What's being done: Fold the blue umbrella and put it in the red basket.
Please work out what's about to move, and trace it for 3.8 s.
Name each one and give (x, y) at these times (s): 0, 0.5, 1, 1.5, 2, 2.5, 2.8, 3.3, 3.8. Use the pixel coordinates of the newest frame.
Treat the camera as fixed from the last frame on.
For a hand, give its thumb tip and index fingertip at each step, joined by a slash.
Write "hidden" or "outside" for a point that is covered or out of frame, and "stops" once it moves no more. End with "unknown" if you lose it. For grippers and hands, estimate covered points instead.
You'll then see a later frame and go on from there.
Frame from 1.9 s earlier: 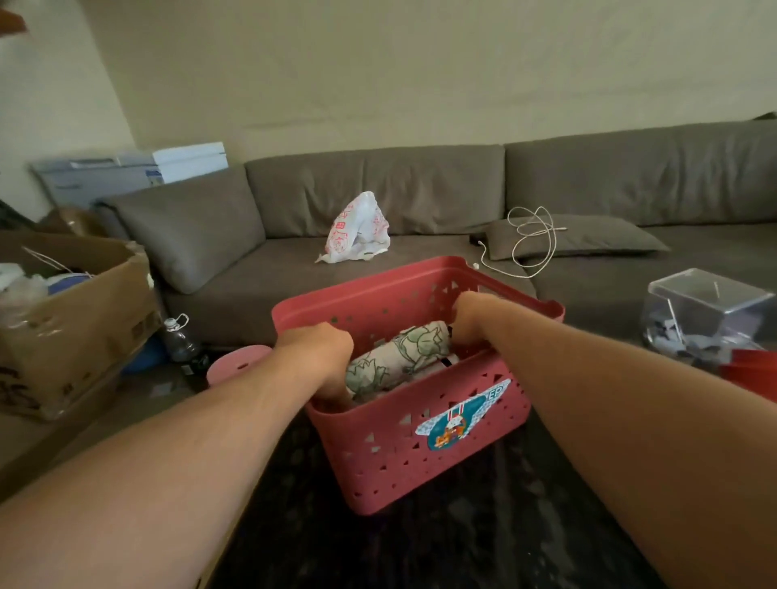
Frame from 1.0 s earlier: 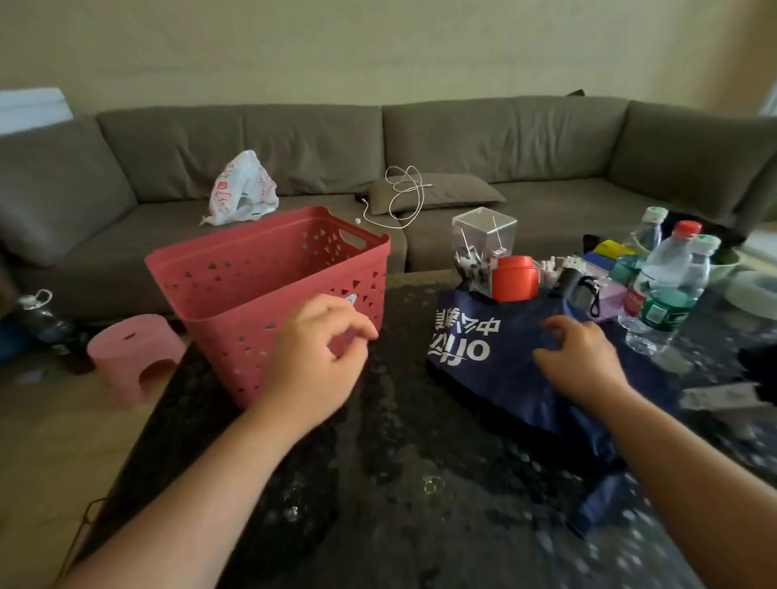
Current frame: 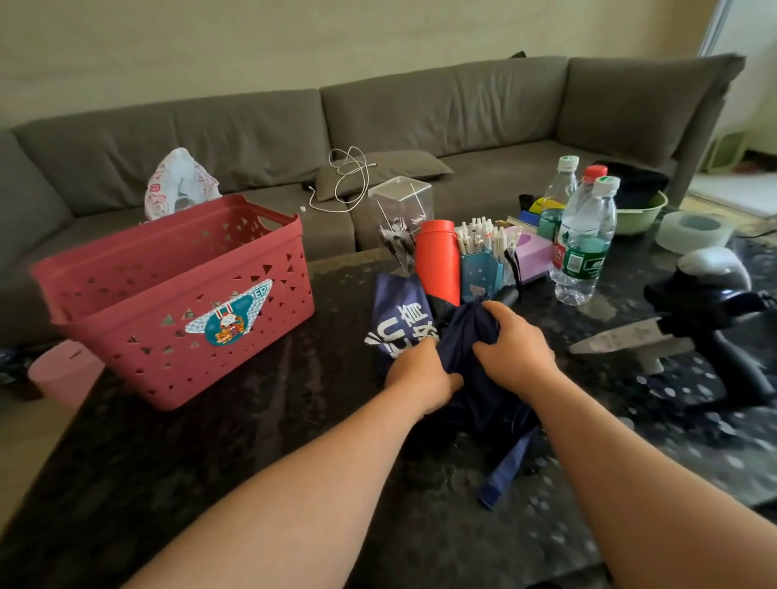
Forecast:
navy blue folding umbrella: (461, 352) (426, 336) (288, 372) (272, 443) (265, 443) (254, 411) (269, 406) (303, 381) (287, 384)
left hand: (460, 377)/(440, 356) (425, 377)/(419, 352) (238, 414)/(234, 384) (228, 479)/(236, 405) (186, 417)/(206, 426) (120, 373)/(151, 345) (182, 414)/(155, 343) (251, 462)/(237, 402) (245, 418)/(250, 413)
right hand: (478, 344)/(482, 300) (437, 340)/(429, 298) (377, 347)/(382, 293) (357, 427)/(347, 373) (345, 446)/(335, 414) (334, 381)/(341, 406) (358, 381)/(350, 401) (367, 365)/(370, 389) (367, 368)/(362, 386)

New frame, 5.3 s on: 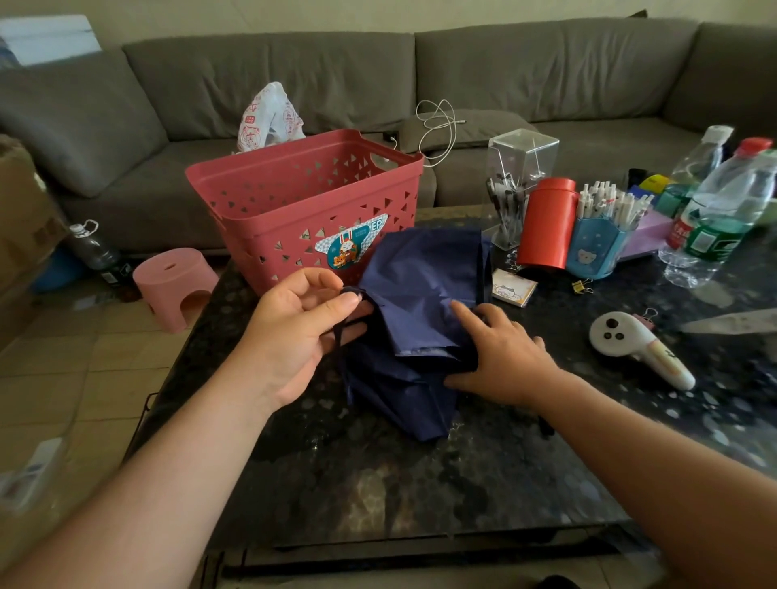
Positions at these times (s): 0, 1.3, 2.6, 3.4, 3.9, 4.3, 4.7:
navy blue folding umbrella: (415, 322) (432, 333) (425, 338) (423, 330) (412, 331) (419, 323) (445, 287)
left hand: (354, 303)/(343, 289) (408, 330)/(405, 288) (382, 328)/(406, 405) (366, 295)/(402, 295) (357, 301)/(386, 306) (306, 286)/(361, 308) (393, 318)/(392, 335)
right hand: (440, 386)/(451, 298) (480, 318)/(492, 371) (474, 315)/(492, 391) (470, 315)/(471, 360) (462, 432)/(449, 396) (483, 377)/(486, 369) (498, 326)/(514, 315)

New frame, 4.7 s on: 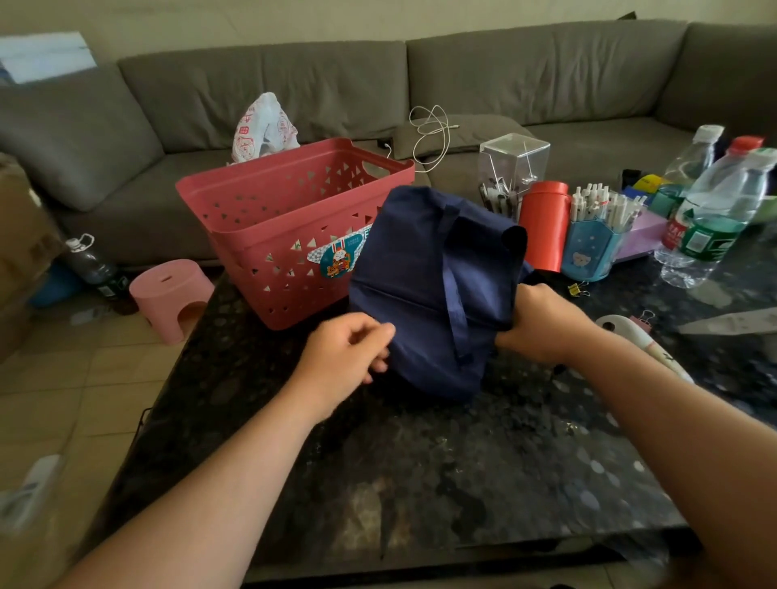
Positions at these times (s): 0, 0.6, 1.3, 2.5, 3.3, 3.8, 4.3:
navy blue folding umbrella: (437, 295) (409, 361) (425, 363) (415, 347) (417, 344) (417, 346) (419, 357)
left hand: (385, 328)/(385, 345) (334, 347)/(342, 330) (419, 416)/(391, 387) (328, 324)/(322, 257) (364, 332)/(365, 338) (355, 357)/(359, 368) (402, 485)/(402, 451)
right hand: (493, 333)/(508, 321) (469, 371)/(456, 343) (489, 365)/(489, 315) (439, 350)/(434, 328) (441, 341)/(439, 340) (445, 356)/(449, 354) (443, 450)/(447, 446)

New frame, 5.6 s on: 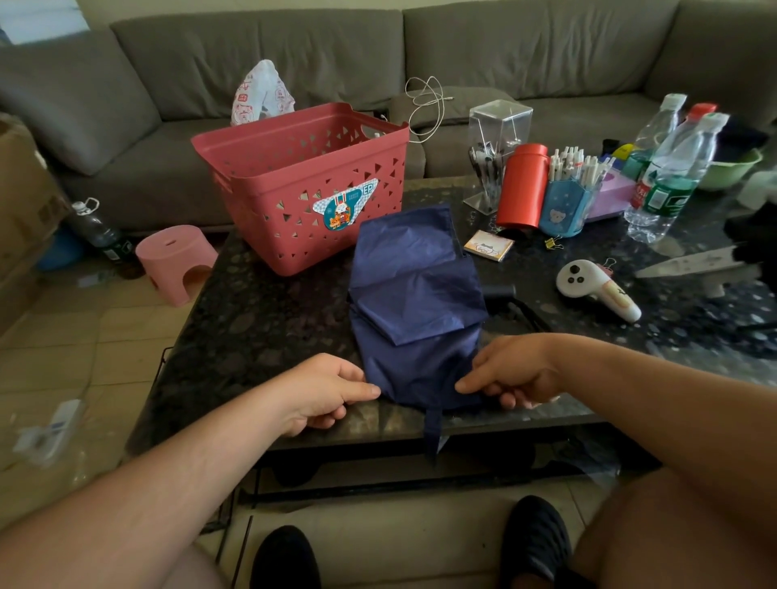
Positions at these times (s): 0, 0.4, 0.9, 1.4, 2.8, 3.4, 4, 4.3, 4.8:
left hand: (381, 389)/(370, 389) (377, 392)/(370, 395) (383, 390)/(382, 373) (390, 396)/(376, 407) (413, 397)/(425, 393) (388, 333)/(382, 346) (378, 339)/(387, 333) (383, 356)/(379, 355) (381, 362)/(352, 366)
right hand: (460, 393)/(481, 384) (470, 386)/(491, 381) (484, 403)/(475, 395) (476, 392)/(497, 399) (453, 383)/(441, 383) (471, 320)/(479, 324) (480, 356)/(487, 357) (468, 333)/(486, 320) (474, 350)/(471, 341)

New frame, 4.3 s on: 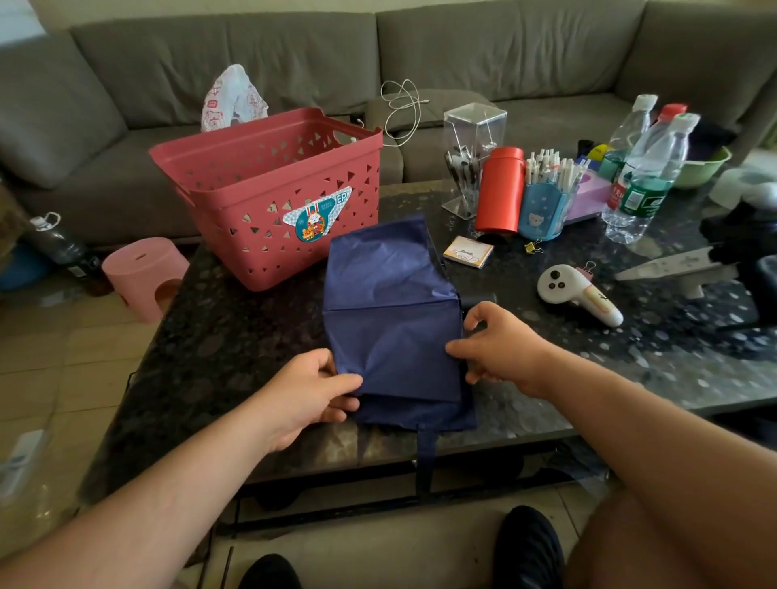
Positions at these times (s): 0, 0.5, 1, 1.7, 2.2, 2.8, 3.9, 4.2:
left hand: (360, 376)/(356, 375) (358, 382)/(327, 388) (373, 398)/(382, 385) (336, 279)/(342, 285) (346, 289)/(352, 278) (337, 274)/(318, 250) (338, 329)/(340, 296) (344, 386)/(351, 374)
right hand: (448, 348)/(466, 333) (456, 364)/(452, 355) (419, 398)/(397, 356) (444, 291)/(438, 268) (430, 281)/(444, 243) (424, 255)/(427, 242) (447, 317)/(447, 310) (458, 381)/(444, 378)

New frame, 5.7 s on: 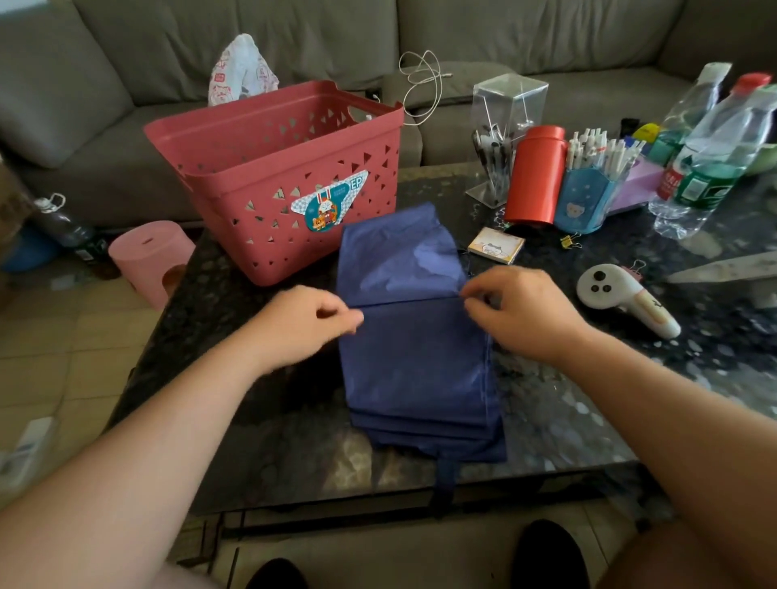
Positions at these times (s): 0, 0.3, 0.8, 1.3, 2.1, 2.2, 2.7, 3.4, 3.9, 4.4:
navy blue folding umbrella: (413, 325) (413, 327) (412, 317) (419, 324) (417, 346) (417, 346) (417, 340) (410, 340) (414, 333) (414, 332)
left hand: (360, 317)/(355, 330) (357, 268)/(363, 259) (363, 253)/(370, 250) (366, 265)/(356, 215) (372, 329)/(376, 298) (364, 319)/(370, 304) (353, 377)/(364, 372) (371, 409)/(376, 397) (401, 393)/(411, 367) (401, 407)/(423, 371)
right hand: (473, 301)/(463, 299) (466, 280)/(466, 261) (446, 241)/(460, 224) (454, 243)/(452, 231) (485, 315)/(499, 282) (481, 324)/(479, 268) (470, 377)/(454, 378) (417, 402)/(411, 341) (430, 416)/(419, 355) (444, 296)/(439, 291)

